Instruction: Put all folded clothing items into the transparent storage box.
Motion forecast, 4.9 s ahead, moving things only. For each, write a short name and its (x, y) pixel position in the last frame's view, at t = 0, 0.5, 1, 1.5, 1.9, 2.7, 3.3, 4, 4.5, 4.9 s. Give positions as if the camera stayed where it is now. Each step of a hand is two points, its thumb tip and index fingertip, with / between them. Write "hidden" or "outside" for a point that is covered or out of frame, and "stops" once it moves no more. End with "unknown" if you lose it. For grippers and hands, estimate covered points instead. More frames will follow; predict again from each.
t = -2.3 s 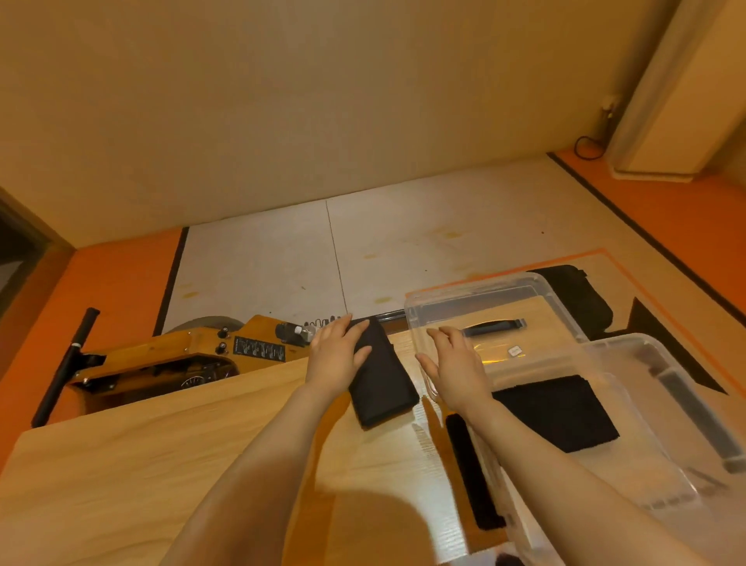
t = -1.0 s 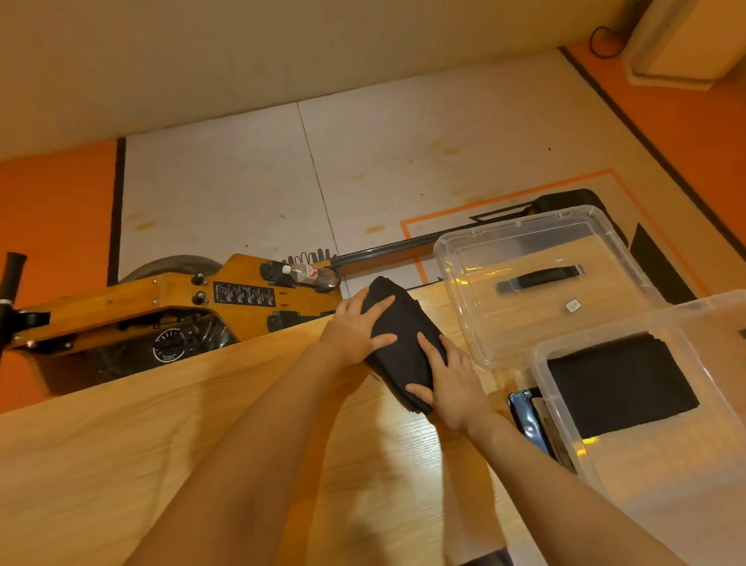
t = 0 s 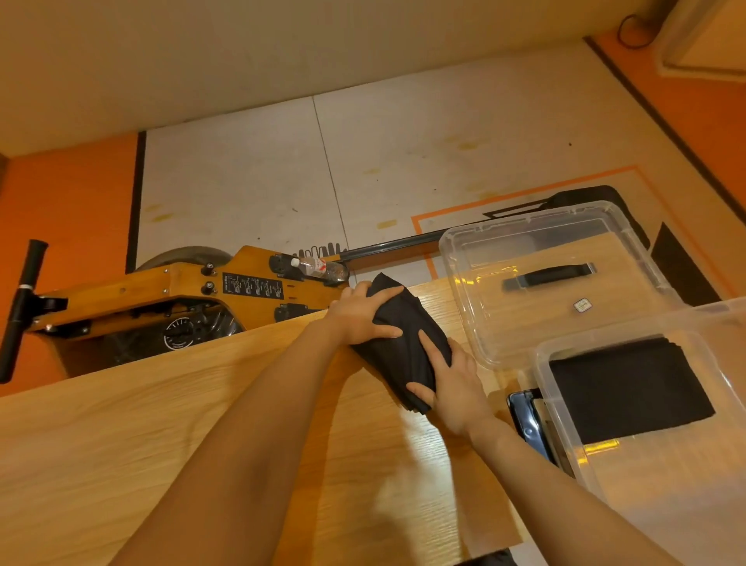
folded black garment: (404, 342) (379, 385) (376, 395) (376, 392) (374, 391) (373, 392) (378, 355) (591, 356) (660, 429) (657, 450)
left hand: (400, 328)/(399, 285) (369, 383)/(334, 348) (336, 427)/(307, 390) (348, 418)/(344, 390) (348, 421)/(340, 384) (347, 416)/(336, 383) (346, 378)/(340, 345) (607, 409)/(592, 363) (713, 493)/(693, 443) (710, 523)/(695, 470)
right hand: (409, 377)/(424, 327) (413, 413)/(388, 359) (416, 402)/(405, 373) (415, 403)/(404, 373) (408, 405)/(400, 369) (399, 403)/(393, 367) (406, 369)/(404, 331) (696, 384)/(678, 329) outside outside

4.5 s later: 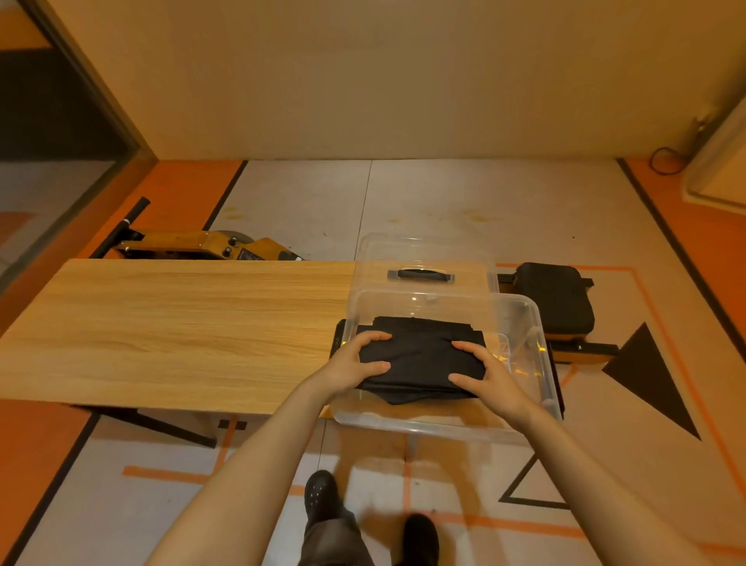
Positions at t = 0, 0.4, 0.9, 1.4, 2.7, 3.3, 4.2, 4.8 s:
folded black garment: (421, 363) (427, 389) (425, 399) (424, 403) stops
left hand: (391, 363)/(393, 335) (397, 396)/(403, 365) (390, 412)/(404, 377) (393, 413)/(402, 380) (403, 413)/(408, 362) (409, 332)/(404, 301) (392, 266)/(391, 244) (394, 289)/(387, 257)
right hand: (450, 376)/(452, 343) (467, 406)/(461, 372) (469, 418)/(458, 387) (463, 421)/(454, 392) (457, 420)/(460, 368) (467, 329)/(470, 296) (468, 280)/(470, 246) (459, 300)/(465, 268)

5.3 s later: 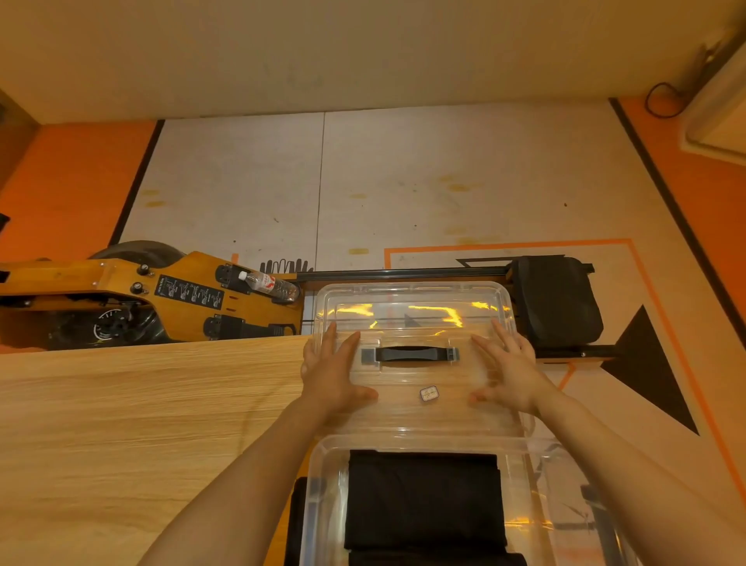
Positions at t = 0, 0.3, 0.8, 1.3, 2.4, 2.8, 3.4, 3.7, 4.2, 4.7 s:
clear plastic lid with black handle: (411, 357) (410, 329) (456, 332) (523, 561) outside outside stops
left hand: (377, 391)/(356, 330) (370, 357)/(351, 297) (398, 367)/(366, 283) outside/(405, 492) outside/(396, 538) outside/(491, 539) outside/(488, 532) outside/(486, 532) outside/(499, 531) outside/(564, 530)
right hand: (467, 394)/(474, 332) (464, 371)/(478, 307) (524, 370)/(550, 292) outside/(620, 492) outside/(567, 553) outside/(545, 561) outside/(657, 554) outside/(657, 553) outside/(650, 537) outside/(621, 520)

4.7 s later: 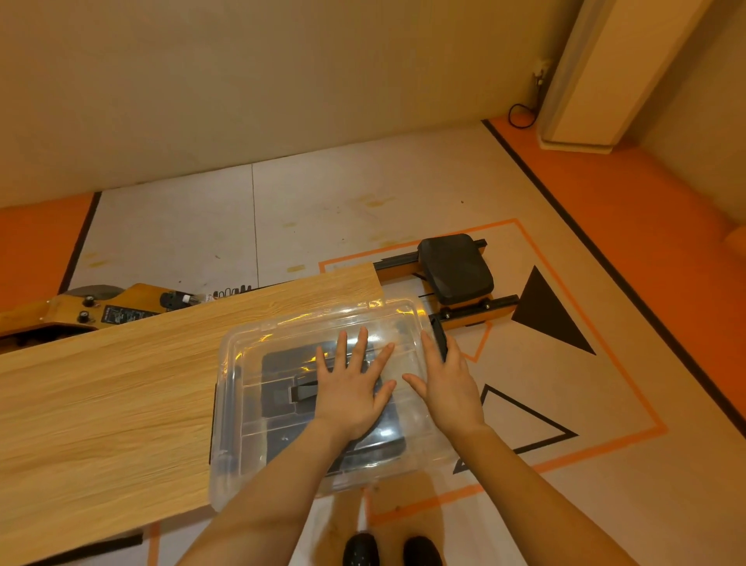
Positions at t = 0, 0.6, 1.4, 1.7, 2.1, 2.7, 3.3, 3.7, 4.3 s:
clear plastic lid with black handle: (330, 389) (330, 389) (330, 389) (330, 389) (330, 389) (330, 389) (330, 389) (335, 383) (310, 351)
transparent storage box: (335, 407) (335, 407) (335, 407) (335, 407) (335, 407) (335, 407) (335, 407) (343, 400) (318, 368)
left hand: (393, 376)/(388, 339) (391, 378)/(386, 340) (230, 433)/(213, 392) (242, 435)/(217, 388) (253, 423)/(225, 373) (277, 412)/(249, 366) (278, 408)/(256, 369) (290, 407)/(260, 374) (269, 374)/(240, 346)
right hand: (404, 372)/(425, 329) (407, 381)/(417, 353) (294, 419)/(315, 383) (293, 417)/(312, 380) (295, 418)/(313, 382) (302, 419)/(322, 364) (306, 414)/(324, 359) (303, 413)/(321, 357) (278, 379)/(297, 325)

